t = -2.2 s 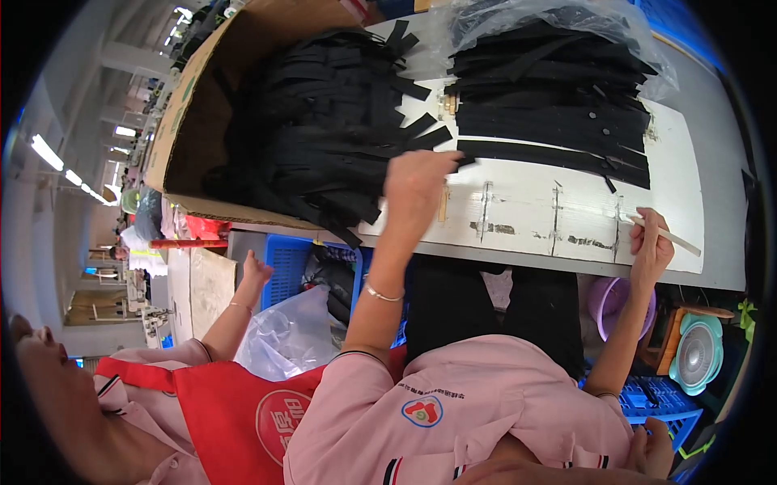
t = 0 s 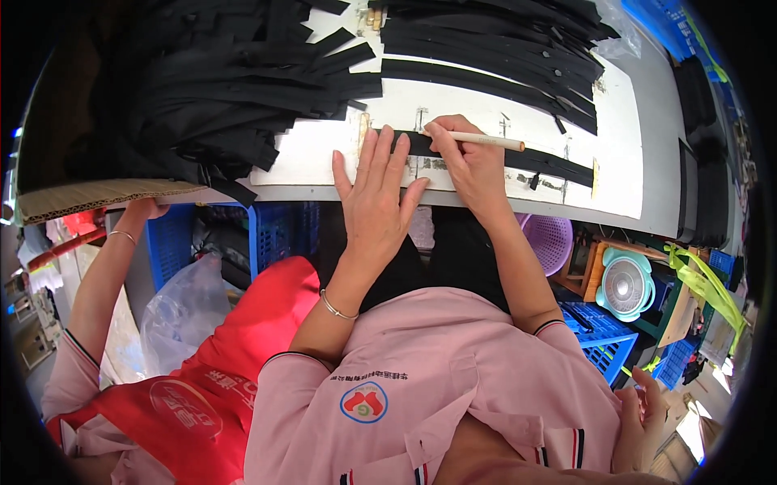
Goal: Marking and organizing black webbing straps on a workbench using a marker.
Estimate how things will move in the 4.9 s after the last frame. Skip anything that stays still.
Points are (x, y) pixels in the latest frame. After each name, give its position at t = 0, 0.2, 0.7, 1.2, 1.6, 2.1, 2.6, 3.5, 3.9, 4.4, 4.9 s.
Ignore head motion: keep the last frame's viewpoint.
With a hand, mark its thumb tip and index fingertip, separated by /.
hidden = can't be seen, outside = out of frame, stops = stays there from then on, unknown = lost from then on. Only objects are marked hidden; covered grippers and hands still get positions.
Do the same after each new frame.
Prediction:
white marking pencil: (478, 139) (481, 139) (478, 141) (553, 156) (546, 152) (542, 154) (602, 176) (599, 173) (590, 170) (617, 189) (612, 182)
black zipper strap: hidden (493, 152) (490, 154) (481, 154) (486, 153) (485, 152) (490, 154) (489, 159) (485, 156) (490, 108) (494, 98)
right hand: (431, 130)/(430, 133) (436, 130)/(433, 132) (436, 142)/(430, 153) (520, 137)/(511, 145) (512, 136)/(505, 142) (510, 144)/(505, 152) (579, 156)/(561, 160) (574, 155)/(563, 164) (569, 161)/(561, 171) (601, 168)/(587, 167) (595, 160)/(581, 157)

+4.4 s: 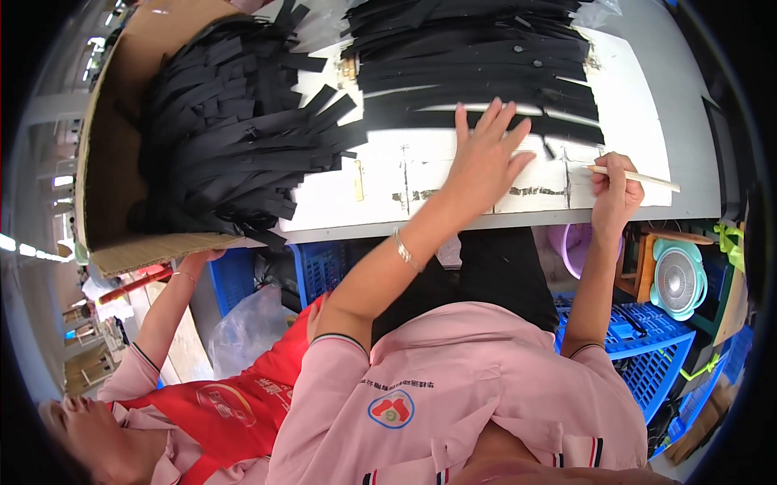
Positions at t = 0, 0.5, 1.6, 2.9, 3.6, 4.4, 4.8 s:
white marking pencil: (635, 177) (627, 170) (581, 226) (527, 171) (462, 152) (547, 154) (542, 154)
black zipper strap: hidden (279, 149) (437, 156) (480, 165) stops
left hand: (529, 158)/(524, 125) (320, 148)/(319, 129) (520, 191)/(523, 168) (430, 208)/(403, 173) (434, 208)/(402, 172) (428, 208)/(398, 175) (425, 204)/(395, 170)
right hand: (612, 156)/(598, 159) (604, 149)/(589, 149) (552, 184)/(554, 165) (486, 155)/(474, 145) (420, 156)/(419, 157) (502, 147)/(494, 154) (503, 145)/(498, 150)

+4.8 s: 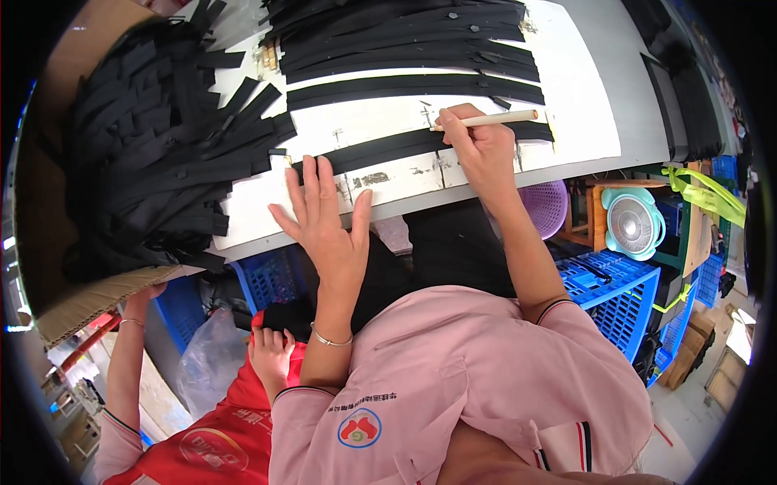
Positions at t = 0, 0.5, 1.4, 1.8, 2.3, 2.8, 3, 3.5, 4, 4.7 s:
white marking pencil: (486, 120) (484, 121) (528, 186) (530, 184) (542, 176) (552, 133) (550, 132) (549, 128) (570, 133) (561, 132)
black zipper strap: (422, 141) (426, 137) (419, 139) (430, 143) (433, 141) (426, 143) (426, 144) (425, 142) (412, 90) (414, 82)
left hand: (366, 192)/(329, 160) (426, 150)/(422, 144) (418, 152)/(415, 146) (469, 139)/(467, 130) (490, 138)/(489, 133) (490, 139)/(489, 133) (490, 138)/(490, 133) (492, 137)/(490, 130) (437, 100)/(467, 71) (270, 131)/(268, 122)
right hand: (444, 116)/(438, 123) (444, 120)/(440, 132) (518, 157)/(525, 129) (513, 155)/(524, 132) (523, 145)/(530, 121) (518, 118)/(511, 120) (517, 117)/(510, 119) (520, 122)/(513, 132) (543, 117)/(527, 126) (528, 116)/(517, 122)

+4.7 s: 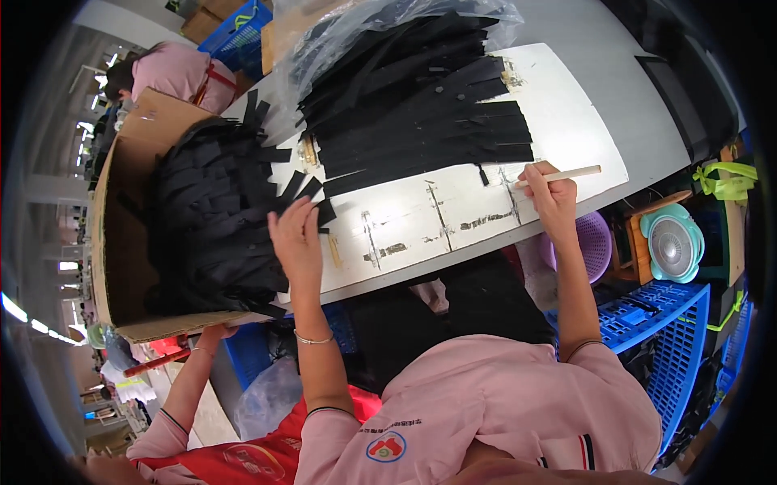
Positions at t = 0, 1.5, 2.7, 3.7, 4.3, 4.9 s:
white marking pencil: (560, 176) (545, 231) (412, 214) (485, 185) (479, 190) (550, 160)
black zipper strap: (261, 236) (431, 213) (441, 211) stops
left hand: (318, 213)/(316, 206) (381, 256)/(365, 236) (381, 253)/(369, 237) (439, 225)/(434, 217) (436, 224)/(433, 219) (433, 222)/(429, 217)
right hand: (526, 169)/(519, 178) (517, 198)/(507, 180) (383, 230)/(386, 234) (447, 191)/(448, 197) (449, 203)/(450, 208) (518, 163)/(512, 173)

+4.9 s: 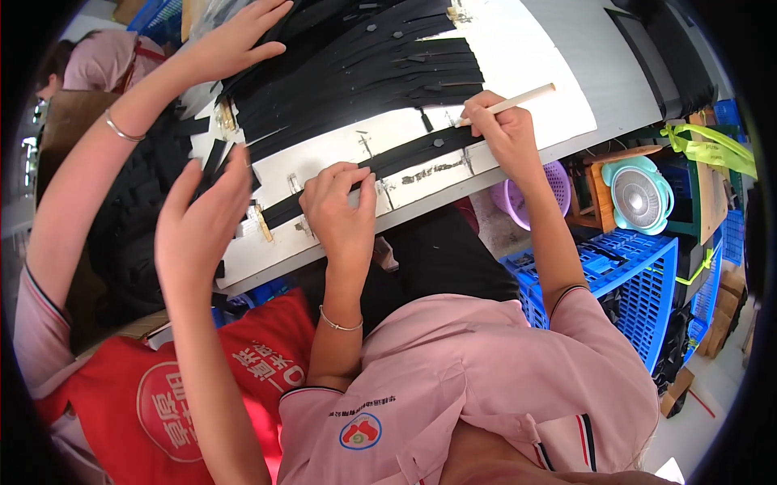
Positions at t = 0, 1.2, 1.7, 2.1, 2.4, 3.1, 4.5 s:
white marking pencil: (507, 103) (498, 108) (514, 113) (512, 111) (497, 125) (467, 132) (439, 115)
black zipper strap: (382, 165) (430, 149) (423, 83) (432, 80) stops
left hand: (372, 178)/(367, 172) (431, 150)/(432, 136) (410, 93)/(406, 72) (391, 152)/(394, 134) (348, 166)/(350, 152) (281, 59)/(344, 59) (272, 76)/(309, 45)
right hand: (470, 106)/(462, 117) (461, 117)/(458, 131) (475, 107)/(465, 119) (473, 103)/(460, 112) (461, 102)/(448, 88) (450, 105)/(442, 105) (426, 120)/(423, 98)

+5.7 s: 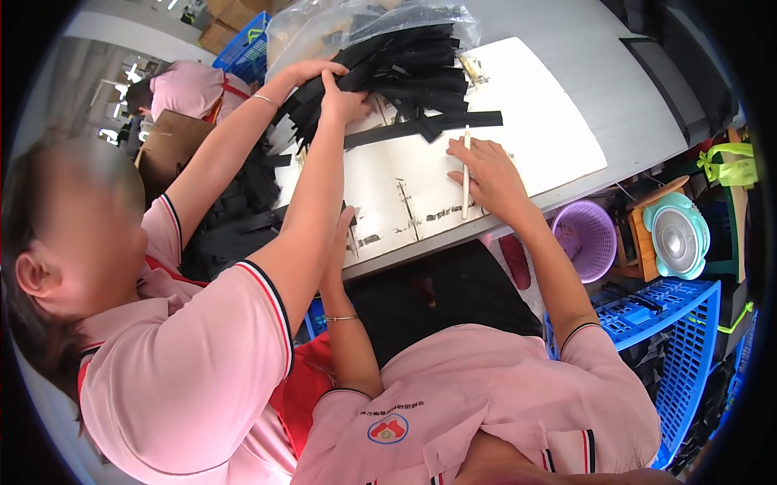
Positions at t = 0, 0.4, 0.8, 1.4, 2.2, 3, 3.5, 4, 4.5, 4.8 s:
white marking pencil: (466, 173) (465, 171) (476, 172) (488, 171) (471, 141) (472, 156) (485, 157) (488, 156) (482, 195) (433, 244)
black zipper strap: hidden hidden hidden hidden hidden hidden (283, 225) (292, 230) (304, 236) (348, 234)
left hand: (360, 210)/(319, 183) (369, 142)/(321, 119) (380, 94)/(332, 78) (349, 172)/(315, 165) (333, 206)/(318, 195) (322, 240)/(301, 223) (296, 226)/(280, 205) (312, 239)/(304, 227) (351, 225)/(345, 220) (410, 215)/(408, 206)
right hand: (454, 172)/(454, 152) (454, 171)/(454, 151) (462, 166)/(464, 147) (475, 158)/(479, 138) (462, 142)/(458, 123) (459, 150)/(458, 134) (469, 150)/(463, 127) (470, 149)/(462, 123) (462, 178)/(459, 156) (420, 239)/(417, 219)

